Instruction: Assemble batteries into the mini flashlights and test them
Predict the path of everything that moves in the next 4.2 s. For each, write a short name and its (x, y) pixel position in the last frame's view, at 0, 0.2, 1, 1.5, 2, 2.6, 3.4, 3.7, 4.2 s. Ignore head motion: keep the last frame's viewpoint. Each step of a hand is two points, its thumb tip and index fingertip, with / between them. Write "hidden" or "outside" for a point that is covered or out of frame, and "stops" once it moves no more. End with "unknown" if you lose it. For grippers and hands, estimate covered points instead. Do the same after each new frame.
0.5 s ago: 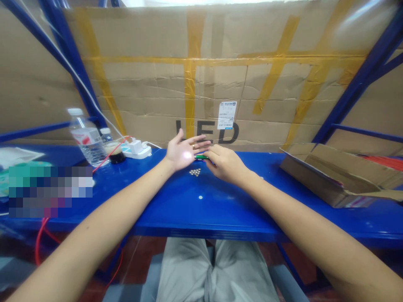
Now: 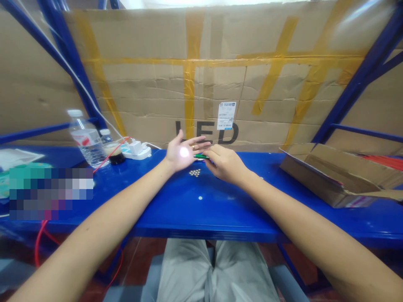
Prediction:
left hand: (183, 128)/(205, 137) (183, 128)/(205, 137) (183, 129)/(206, 136) (182, 128)/(206, 136) (182, 129)/(206, 136) (204, 150)/(202, 150) (194, 163)/(193, 163) (189, 159)/(189, 156) (169, 175)/(175, 164)
right hand: (206, 158)/(201, 156) (207, 158)/(202, 156) (209, 156)/(201, 153) (208, 156)/(203, 155) (208, 156)/(203, 154) (210, 156)/(206, 145) (206, 163)/(205, 163) (207, 159)/(205, 159) (216, 151)/(214, 155)

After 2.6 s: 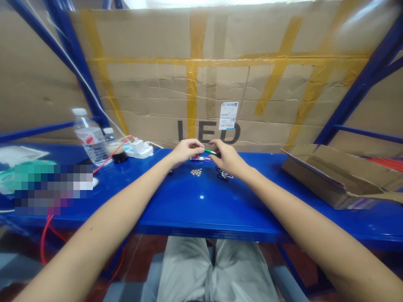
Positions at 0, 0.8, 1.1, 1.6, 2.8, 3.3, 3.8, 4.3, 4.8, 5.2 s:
green mini flashlight: (210, 152) (200, 161) stops
purple flashlight barrel: hidden hidden hidden (169, 167) (221, 142) (217, 149) (211, 154) (212, 153) (212, 153) (209, 155)
left hand: (206, 149)/(204, 149) (195, 162)/(194, 162) (190, 158)/(190, 156) (171, 174)/(177, 163) (203, 169)/(209, 169) (204, 171)/(206, 171) (207, 155)/(210, 155) (209, 154)/(213, 154) (210, 155)/(213, 154) (196, 165)/(199, 167)
right hand: (211, 155)/(208, 145) (207, 162)/(207, 163) (209, 158)/(207, 158) (217, 151)/(216, 155) (215, 146)/(216, 149) (213, 154)/(211, 154) (210, 160)/(212, 156) (210, 158)/(213, 157) (212, 157)/(212, 156) (209, 159)/(209, 157)

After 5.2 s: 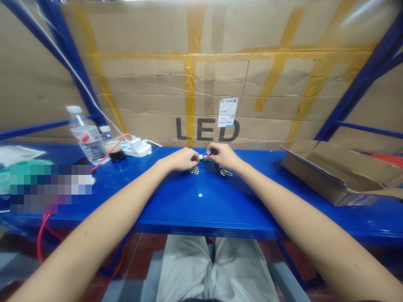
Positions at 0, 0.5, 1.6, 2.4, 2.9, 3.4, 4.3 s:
left hand: (195, 163)/(198, 165) (194, 163)/(192, 165) (198, 153)/(202, 151) (199, 154)/(202, 155) (191, 169)/(192, 168) (182, 163)/(185, 164) (205, 158)/(206, 158)

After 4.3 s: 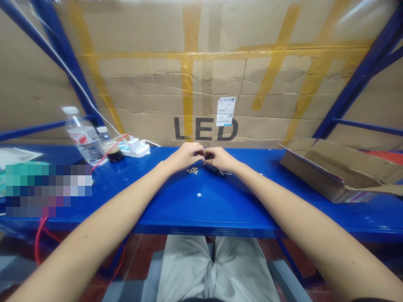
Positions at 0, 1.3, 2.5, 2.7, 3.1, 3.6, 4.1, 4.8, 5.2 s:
purple flashlight barrel: (205, 154) (196, 151) (203, 151) (203, 151) (203, 151) (204, 149) (203, 149) (196, 150) (195, 149)
purple flashlight head: hidden (208, 157) (208, 150) (207, 151) (207, 150) (207, 148) (207, 148) (200, 149) (199, 149)
left hand: (203, 158)/(204, 157) (198, 147)/(199, 144) (203, 147)/(203, 155) (204, 150)/(204, 154) (205, 150)/(204, 154) (204, 149)/(204, 153) (204, 149)/(207, 151) (201, 150)/(200, 153) (200, 150)/(200, 153)
right hand: (205, 162)/(202, 160) (214, 161)/(211, 163) (205, 147)/(208, 151) (206, 149)/(209, 152) (209, 148)/(210, 152) (207, 148)/(211, 156) (207, 149)/(213, 153) (217, 166)/(219, 163) (215, 169)/(215, 167)

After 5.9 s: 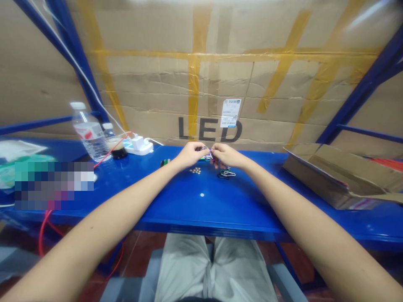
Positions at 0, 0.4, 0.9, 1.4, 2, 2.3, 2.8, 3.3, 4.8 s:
flashlight tail cap with clip: (212, 154) (209, 153) (208, 151) (208, 149) (210, 147) (212, 147) (210, 146) (212, 150) hidden
left hand: (211, 150)/(206, 156) (208, 150)/(200, 155) (205, 151)/(201, 156) (207, 150)/(200, 155) (206, 150)/(209, 150) (207, 151)/(210, 150) (204, 149)/(206, 147) (208, 151)/(210, 149) (189, 124)/(206, 133)
right hand: (211, 152)/(213, 155) (207, 153)/(208, 155) (207, 155)/(204, 156) (209, 153)/(203, 153) (213, 150)/(207, 150) (213, 150)/(207, 150) (211, 149)/(206, 147) (208, 156)/(207, 156) (204, 154)/(198, 156)

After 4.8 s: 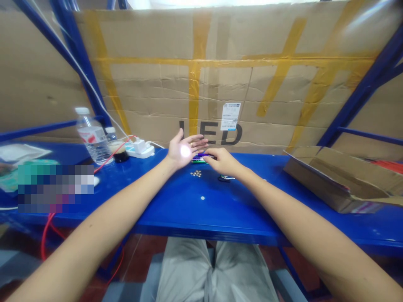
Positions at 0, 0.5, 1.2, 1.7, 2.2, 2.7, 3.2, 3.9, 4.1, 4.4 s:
purple flashlight barrel: (205, 155) (205, 155) (205, 155) (205, 155) (206, 155) (208, 153) (208, 152) (208, 160) (207, 160) (207, 164)
purple flashlight head: (199, 155) (199, 155) (199, 155) (200, 155) (200, 155) (202, 153) (202, 152) (202, 160) (201, 160) (200, 164)
left hand: (189, 128)/(206, 137) (185, 126)/(205, 137) (183, 126)/(205, 136) (183, 126)/(205, 136) (183, 127)/(205, 137) (184, 126)/(206, 137) (183, 126)/(205, 137) (202, 159)/(200, 159) (199, 162)/(197, 163) (197, 162)/(194, 162)
right hand: (204, 157)/(198, 159) (205, 157)/(198, 157) (205, 158)/(198, 156) (206, 158)/(198, 156) (206, 159)/(200, 157) (208, 156)/(202, 154) (208, 155)/(202, 153) (215, 162)/(208, 157) (214, 164)/(211, 164) (215, 161)/(212, 163)

